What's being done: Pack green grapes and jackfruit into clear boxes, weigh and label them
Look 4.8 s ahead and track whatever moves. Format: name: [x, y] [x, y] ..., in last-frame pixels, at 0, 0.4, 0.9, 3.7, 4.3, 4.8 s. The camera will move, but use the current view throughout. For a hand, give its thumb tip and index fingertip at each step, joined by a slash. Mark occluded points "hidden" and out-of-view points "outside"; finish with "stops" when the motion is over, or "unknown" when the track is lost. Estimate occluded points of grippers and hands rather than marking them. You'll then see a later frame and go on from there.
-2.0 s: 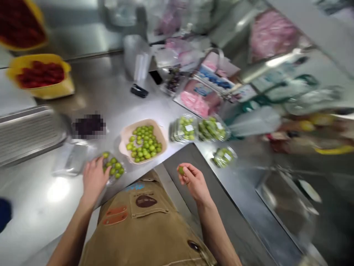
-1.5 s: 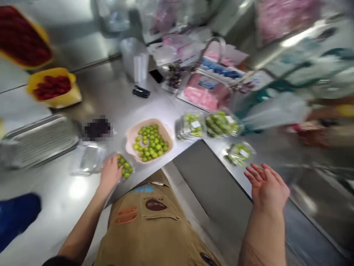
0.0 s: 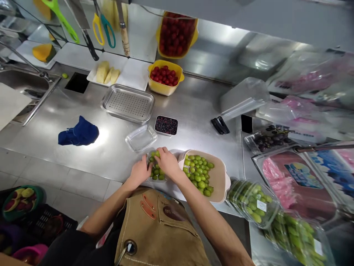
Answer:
clear plastic box of green fruit: [157, 167] [156, 165] [155, 164] [153, 167] [116, 257] outside
left hand: [150, 163]/[146, 156] [149, 161]/[149, 153] [148, 160]/[146, 153] [147, 176]/[145, 172] outside outside
right hand: [157, 156]/[157, 151] [161, 161]/[159, 152] [191, 165]/[191, 161] [256, 85]/[281, 76] [122, 265]/[119, 236] outside

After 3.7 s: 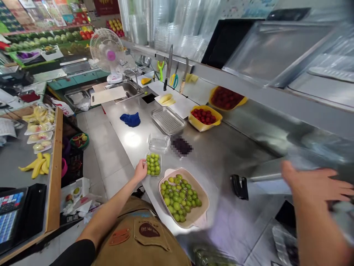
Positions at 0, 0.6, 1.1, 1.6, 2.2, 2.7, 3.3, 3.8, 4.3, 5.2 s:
clear plastic box of green fruit: [153, 165] [105, 168] [19, 186] outside outside outside outside outside outside outside
left hand: [145, 164]/[146, 162] [94, 175]/[95, 171] [11, 198]/[9, 196] outside outside outside outside outside outside/[3, 208] outside
right hand: [280, 154]/[326, 165] [109, 164]/[114, 159] [8, 185]/[29, 177] outside outside [20, 195]/[16, 185] [17, 184]/[21, 183] [15, 184]/[17, 187] [11, 183]/[13, 185] outside

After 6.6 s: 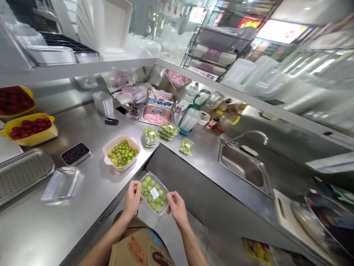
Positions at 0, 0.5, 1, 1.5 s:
clear plastic box of green fruit: [154, 194] [152, 130] [167, 138] hidden
white price label: [154, 194] [153, 128] [167, 135] hidden
left hand: [140, 182]/[139, 185] [125, 185]/[125, 188] [196, 185]/[185, 193] outside
right hand: [167, 190]/[167, 196] [158, 129]/[161, 134] [275, 222]/[259, 215] unknown

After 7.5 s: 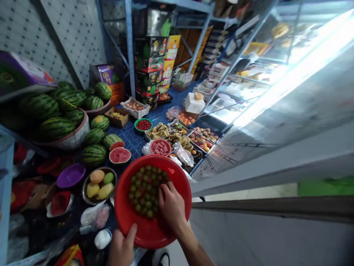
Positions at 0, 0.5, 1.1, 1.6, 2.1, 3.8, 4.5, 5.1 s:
red plastic basin of green fruit: [153, 200] [151, 237] outside hidden hidden hidden hidden hidden
right hand: [162, 190]/[158, 191] [195, 227]/[190, 225] outside unknown

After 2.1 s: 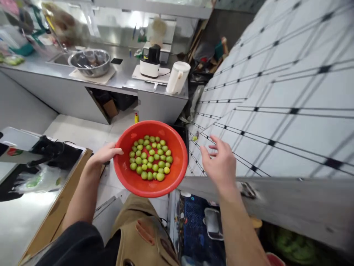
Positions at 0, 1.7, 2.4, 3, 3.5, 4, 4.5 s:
red plastic basin of green fruit: [150, 158] [111, 104] [115, 100] [119, 95] [131, 99] [132, 99] [120, 109]
left hand: [122, 153]/[121, 155] [97, 118]/[99, 123] unknown
right hand: [200, 145]/[204, 137] [125, 99]/[123, 103] [112, 110]/[100, 102] [115, 108]/[114, 109] [124, 103]/[122, 107] [125, 111]/[123, 113] [109, 99]/[106, 104]

